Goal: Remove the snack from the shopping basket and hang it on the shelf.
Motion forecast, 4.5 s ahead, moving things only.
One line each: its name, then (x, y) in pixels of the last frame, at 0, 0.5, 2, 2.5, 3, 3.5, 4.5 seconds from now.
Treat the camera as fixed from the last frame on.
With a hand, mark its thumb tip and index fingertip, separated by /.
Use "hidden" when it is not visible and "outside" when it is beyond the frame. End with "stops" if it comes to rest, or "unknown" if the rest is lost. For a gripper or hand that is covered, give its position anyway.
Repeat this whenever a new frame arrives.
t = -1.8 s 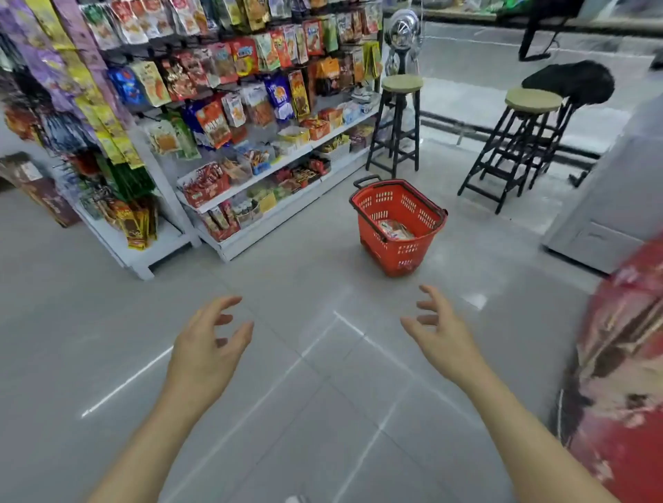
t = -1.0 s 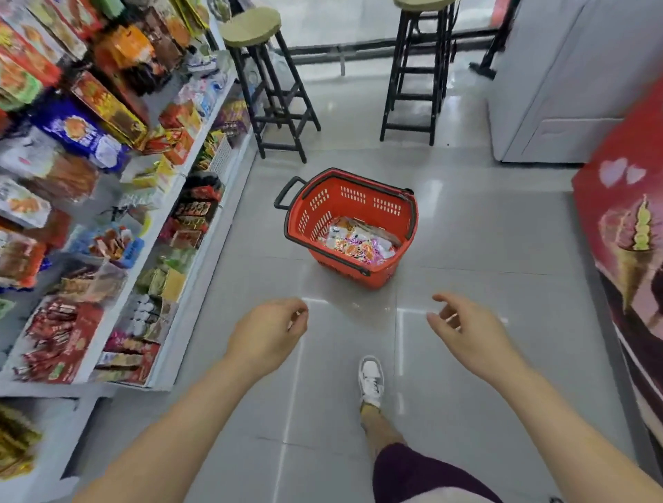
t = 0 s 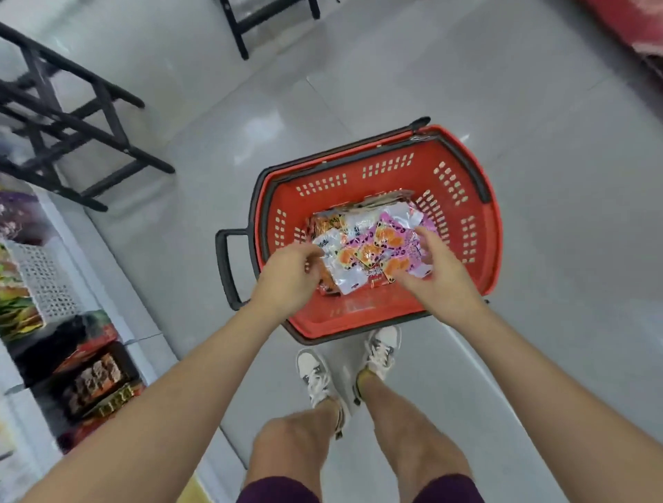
pink snack packet: hidden (381, 232) (403, 233) outside hidden hidden hidden
pink snack packet: hidden hidden (375, 264) outside hidden hidden hidden
left hand: (315, 264)/(324, 253) (375, 256)/(360, 232) (327, 210)/(325, 213) outside unknown
right hand: (390, 271)/(411, 224) (373, 249)/(386, 218) (395, 241)/(415, 218) outside unknown

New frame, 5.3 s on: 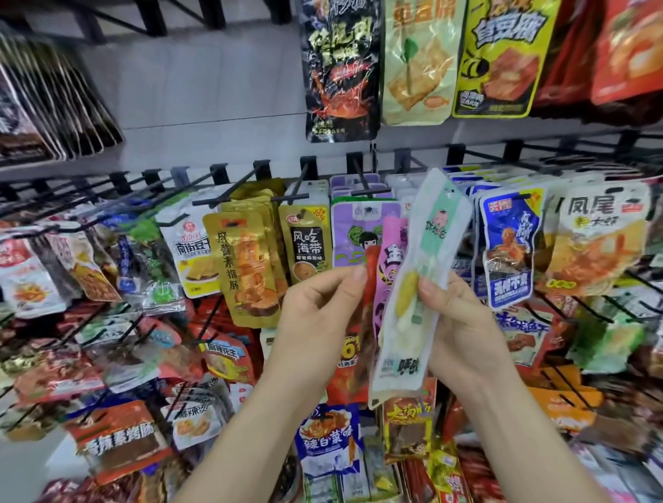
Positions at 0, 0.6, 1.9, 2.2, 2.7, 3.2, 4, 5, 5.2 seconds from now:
red noodle snack packet: (357, 332) (317, 273) (14, 104) (23, 54) (42, 64) (3, 44) outside outside outside
white and green snack packet: (417, 285) (408, 259) (147, 120) (154, 130) (147, 112) (123, 105) (104, 78) (58, 59) (74, 76)
pink snack packet: (390, 264) (353, 244) (90, 82) (98, 100) (88, 90) (59, 89) outside outside (9, 21)
left hand: (370, 268)/(387, 276) (282, 207)/(299, 184) (26, 11)/outside outside outside outside outside outside outside
right hand: (421, 286)/(402, 261) (396, 265)/(391, 232) (120, 106)/(144, 84) (130, 117)/(154, 70) (139, 102)/(101, 73) (119, 96)/(64, 15) (158, 125)/outside (87, 73)/outside (104, 89)/outside

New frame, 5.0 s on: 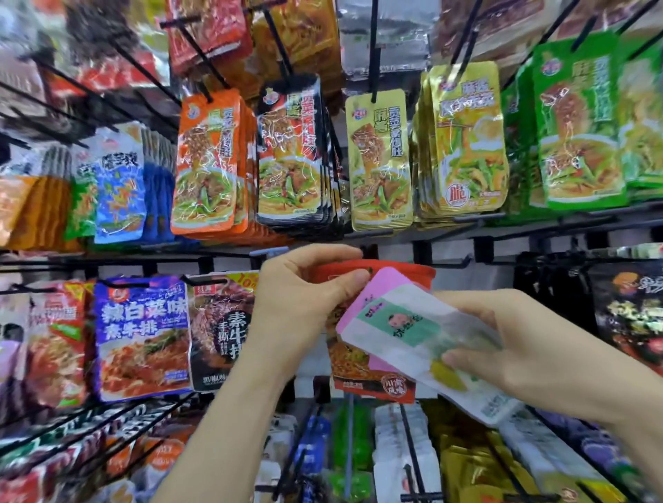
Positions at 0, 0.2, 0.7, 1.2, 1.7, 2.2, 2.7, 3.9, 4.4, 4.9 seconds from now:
red noodle snack packet: (365, 330) (363, 320) (369, 340) (385, 332) (377, 313) stops
white and green snack packet: (433, 351) (434, 361) (449, 377) (498, 372) (477, 368) (413, 403) (439, 448) (458, 349) (505, 284) (505, 284)
pink snack packet: (373, 294) (373, 308) (380, 317) (445, 287) (409, 289) (473, 379) (553, 414) (612, 351) (581, 376) (633, 378)
pink snack packet: hidden hidden hidden hidden hidden outside outside (619, 477) outside (486, 377)
left hand: (369, 276)/(364, 255) (370, 263)/(361, 245) (372, 269)/(375, 246) (379, 309)/(358, 271) (463, 349)/(416, 301) (394, 346)/(396, 334) (423, 381)/(403, 297) (448, 321)/(443, 248) (565, 319)/(514, 295) (474, 346)/(465, 266)
right hand: (430, 352)/(387, 308) (434, 363)/(390, 324) (447, 376)/(389, 316) (480, 374)/(453, 329) (450, 371)/(450, 316) (460, 375)/(430, 345) (548, 390)/(520, 384) (591, 349)/(637, 300) (568, 385)/(626, 290) (631, 287)/(627, 300)

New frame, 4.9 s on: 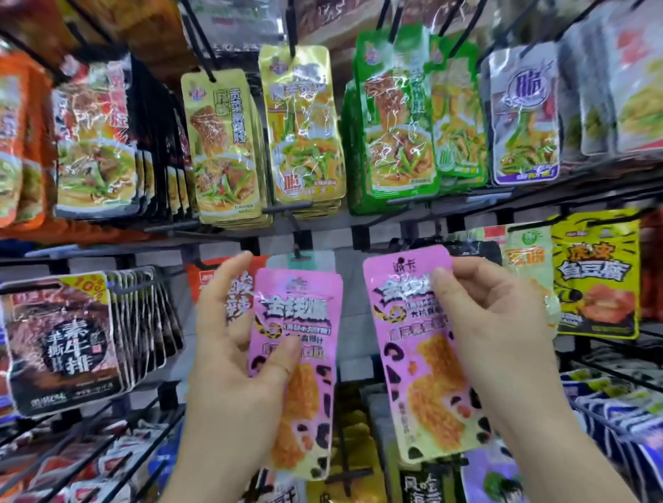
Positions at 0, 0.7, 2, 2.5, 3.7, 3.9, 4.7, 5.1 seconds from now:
pink snack packet: (423, 353) (422, 338) (388, 289) hidden hidden hidden hidden hidden
pink snack packet: (293, 368) (356, 366) (356, 361) (407, 326) (417, 332) (424, 337) (402, 324) (377, 302)
left hand: (298, 336)/(268, 257) (392, 294)/(376, 229) (373, 305)/(368, 253) (394, 261)/(394, 224) (435, 323)/(428, 317) (441, 339)/(440, 322) (400, 350)/(383, 269) (377, 319)/(368, 272)
right hand: (428, 269)/(421, 281) (431, 254)/(416, 234) (394, 312)/(400, 259) (429, 270)/(417, 236) (403, 235)/(414, 236) (404, 240)/(419, 237) (395, 256)/(387, 235) (396, 302)/(385, 285)

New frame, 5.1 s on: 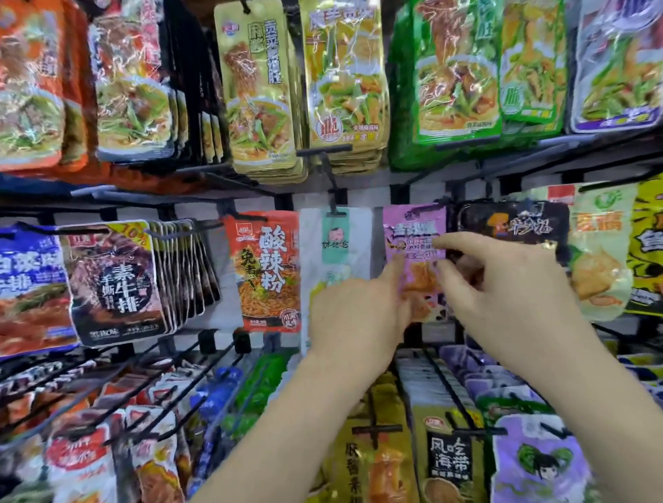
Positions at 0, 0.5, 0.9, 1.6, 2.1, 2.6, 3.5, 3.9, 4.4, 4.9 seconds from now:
left hand: (413, 281)/(408, 231) outside unknown
right hand: (437, 264)/(426, 246) outside unknown

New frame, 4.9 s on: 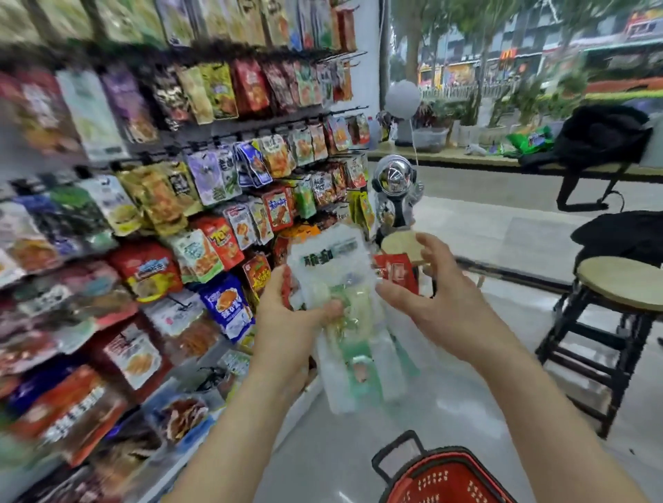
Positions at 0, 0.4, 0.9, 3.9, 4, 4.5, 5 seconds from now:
white and green snack packet: (344, 316) (203, 277) (169, 224) hidden hidden (93, 96) (98, 81)
bunch of white snack packets: (394, 358) (215, 359) (177, 279) hidden hidden (169, 136) (149, 137)
bunch of red snack packets: (396, 275) (231, 249) (199, 217) hidden hidden (117, 116) (110, 94)
left hand: (344, 300)/(304, 253) (197, 254)/(162, 228) (163, 247)/(153, 235) unknown
right hand: (369, 280)/(402, 229) (183, 287)/(212, 216) (167, 225)/(193, 195) unknown

